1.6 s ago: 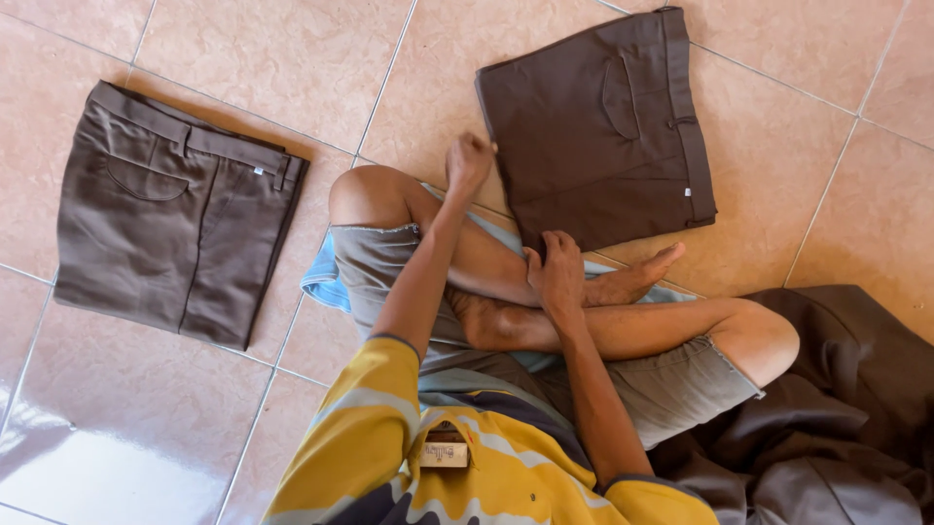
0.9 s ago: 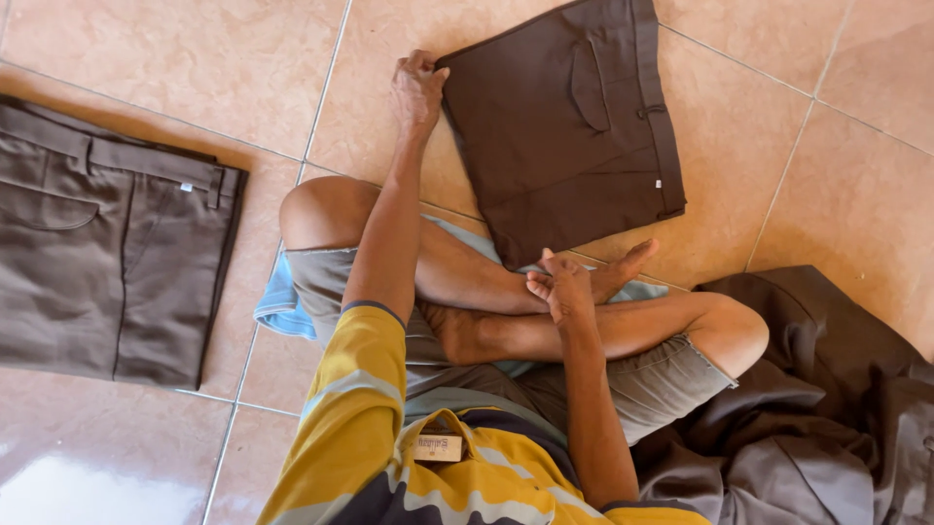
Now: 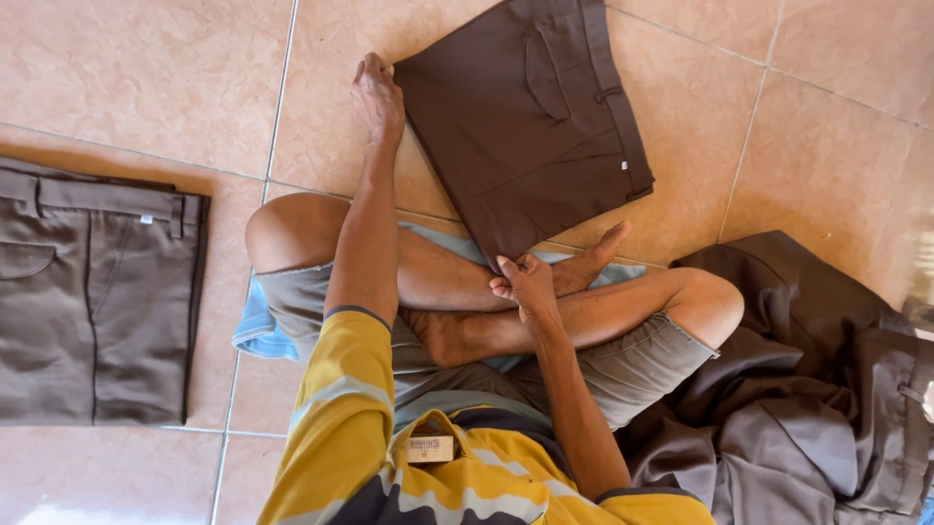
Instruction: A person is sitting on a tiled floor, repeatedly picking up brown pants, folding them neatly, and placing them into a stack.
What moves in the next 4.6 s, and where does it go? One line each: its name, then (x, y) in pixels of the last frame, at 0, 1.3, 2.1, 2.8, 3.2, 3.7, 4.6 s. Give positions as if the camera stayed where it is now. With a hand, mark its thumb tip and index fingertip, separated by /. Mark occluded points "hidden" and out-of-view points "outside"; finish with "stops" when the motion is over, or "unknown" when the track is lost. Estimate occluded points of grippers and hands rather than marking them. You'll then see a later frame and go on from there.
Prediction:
brown pants: (522, 120) (487, 109) (486, 102) (495, 102) (494, 111) (495, 115) (508, 110)
left hand: (381, 73)/(384, 78) (448, 163)/(401, 120) (465, 184)/(401, 125) (458, 155)/(409, 95) (460, 154)/(410, 94) (461, 154)/(411, 94) (392, 159)/(377, 149)
right hand: (499, 256)/(513, 269) (564, 179)/(582, 185) (530, 146)/(554, 106) (575, 149)/(583, 158) (578, 150)/(584, 161) (563, 149)/(586, 164) (579, 184)/(591, 185)

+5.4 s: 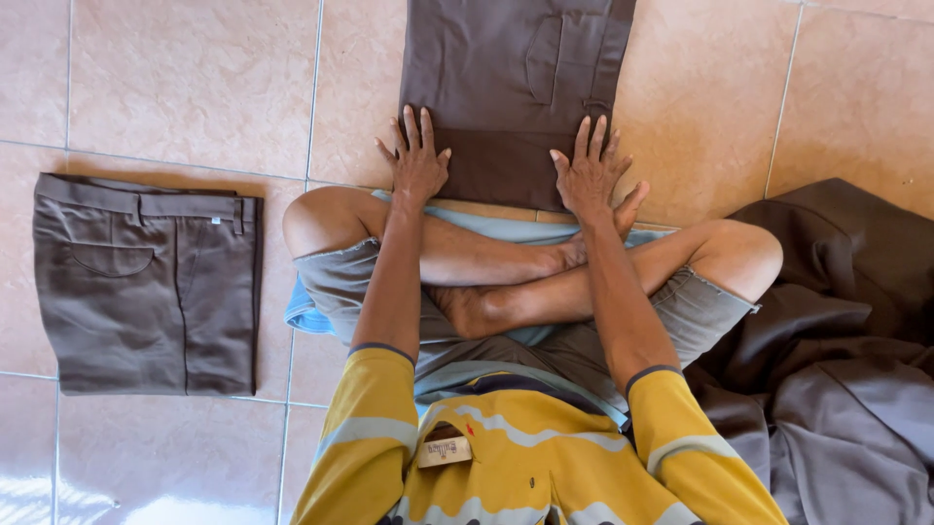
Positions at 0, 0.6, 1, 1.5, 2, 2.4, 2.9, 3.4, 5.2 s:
brown pants: (511, 90) (511, 98) (507, 97) (517, 102) (513, 103) (513, 106) (514, 112) (517, 101) outside
left hand: (449, 146)/(424, 108) (440, 140)/(412, 109) (437, 146)/(408, 110) (423, 136)/(408, 110) (430, 127)/(399, 115) (429, 116)/(396, 111) (437, 118)/(403, 113) (432, 118)/(403, 99) outside
right hand: (553, 147)/(588, 114) (574, 139)/(612, 119) (577, 135)/(617, 121) (580, 131)/(611, 129) (582, 128)/(615, 131) (583, 124)/(615, 130) (582, 124)/(612, 131) (580, 119)/(595, 116) outside

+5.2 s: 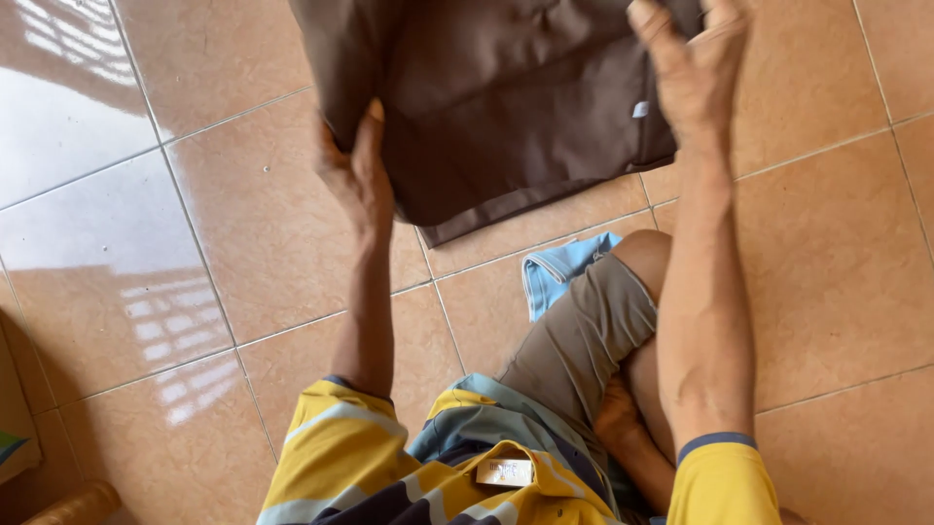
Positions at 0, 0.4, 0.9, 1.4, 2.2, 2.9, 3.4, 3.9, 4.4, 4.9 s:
brown pants: (504, 95) (481, 113) (480, 107) (498, 114) stops
left hand: (372, 106)/(362, 108) (426, 180)/(419, 184) (425, 182)/(415, 188) (539, 159)/(494, 127) outside outside outside outside outside outside
right hand: outside (582, 140)/(611, 105) (581, 141)/(604, 115) (705, 163)/(767, 143) outside outside outside outside outside outside

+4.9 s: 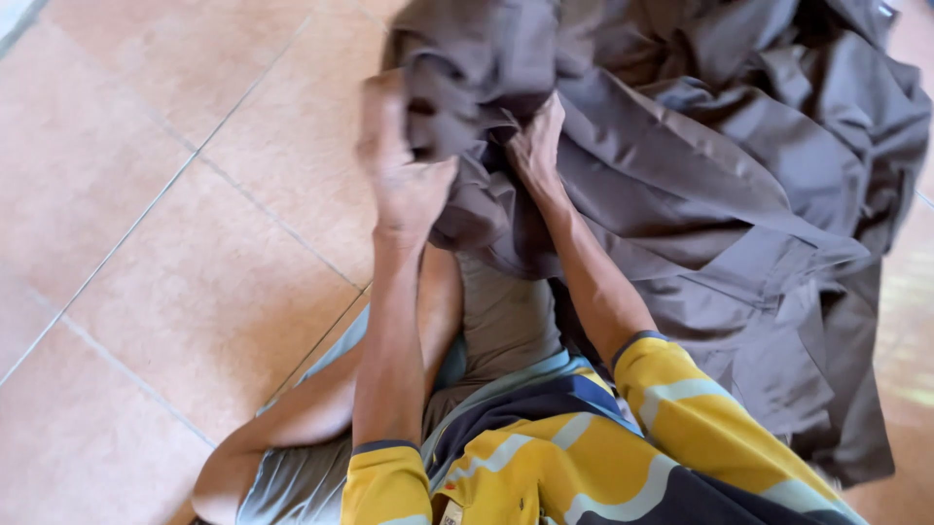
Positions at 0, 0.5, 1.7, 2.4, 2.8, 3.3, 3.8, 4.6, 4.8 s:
brown pants: (562, 153) (296, 241) (166, 330) (212, 306) (186, 330) (187, 348) (237, 331) (175, 376) (139, 418)
left hand: (466, 118)/(416, 70) (136, 310)/(97, 333) (84, 402)/(81, 396) (244, 305)/(228, 311) (192, 408)/(180, 375) (239, 290)/(185, 284) (336, 320)/(320, 308) (285, 312)/(225, 305) (284, 326)/(220, 304)
right hand: (497, 104)/(522, 97) (247, 231)/(206, 199) (179, 280)/(174, 240) (308, 347)/(303, 326) (305, 407)/(293, 391) (309, 322)/(295, 285) (346, 248)/(341, 249) (293, 274)/(281, 265) (280, 305)/(260, 308)

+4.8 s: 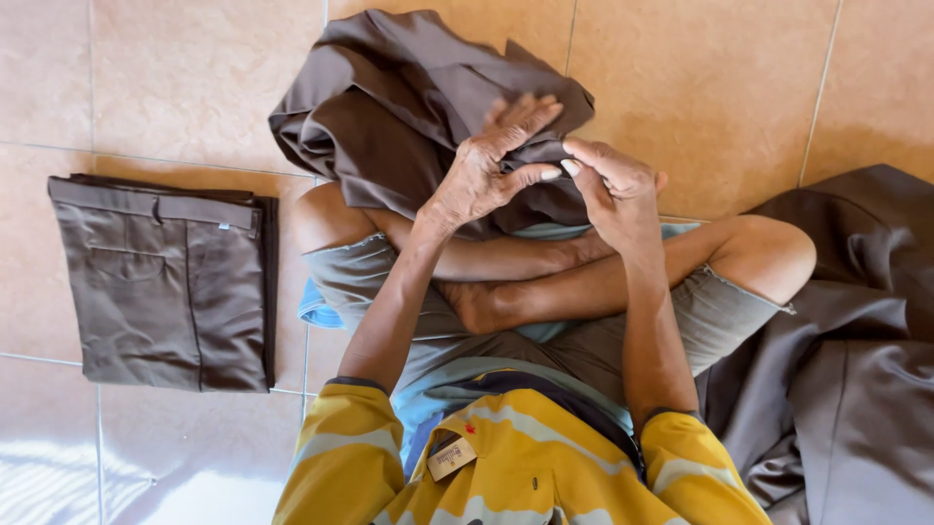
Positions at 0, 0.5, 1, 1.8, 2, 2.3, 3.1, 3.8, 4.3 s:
brown pants: (423, 117) (436, 131) (438, 118) (454, 125) (456, 128) (451, 132) (420, 126) (499, 118) (570, 78)
left hand: (556, 178)/(554, 107) (396, 122)/(404, 116) (332, 73)/(331, 75) (595, 140)/(608, 125) (591, 115)/(597, 106) (581, 109)/(597, 105) (527, 78)/(500, 66) outside outside
right hand: (580, 163)/(564, 144) (590, 184)/(629, 153) (570, 206)/(591, 187) (613, 132)/(617, 165) (607, 185)/(600, 151) (593, 158)/(596, 150) (549, 173)/(548, 165) (551, 122)/(552, 103) (508, 190)/(515, 151)

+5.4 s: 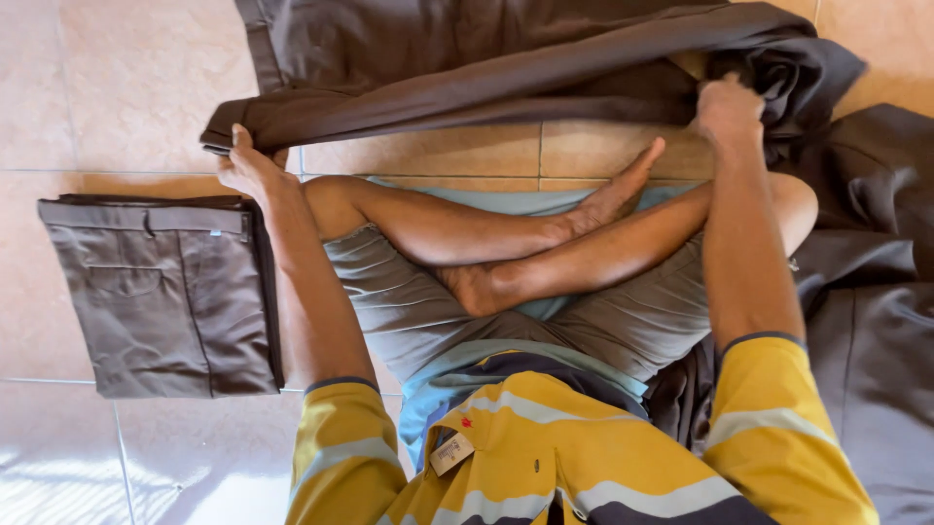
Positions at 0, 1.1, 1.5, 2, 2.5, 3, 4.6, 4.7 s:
brown pants: (525, 73) (507, 104) (489, 70) (494, 70) outside (496, 42) outside (452, 5)
left hand: (236, 127)/(231, 130) (241, 120)/(237, 130) (242, 120)/(239, 128) (246, 69)/(238, 75) (195, 31)/(202, 25) (496, 106)/(476, 47) outside (195, 67)/(203, 46)
right hand: (703, 112)/(711, 84) (581, 172)/(579, 172) (652, 64)/(648, 59) (669, 67)/(638, 62) (731, 10)/(750, 3) (574, 100)/(563, 81) outside (690, 16)/(703, 26)

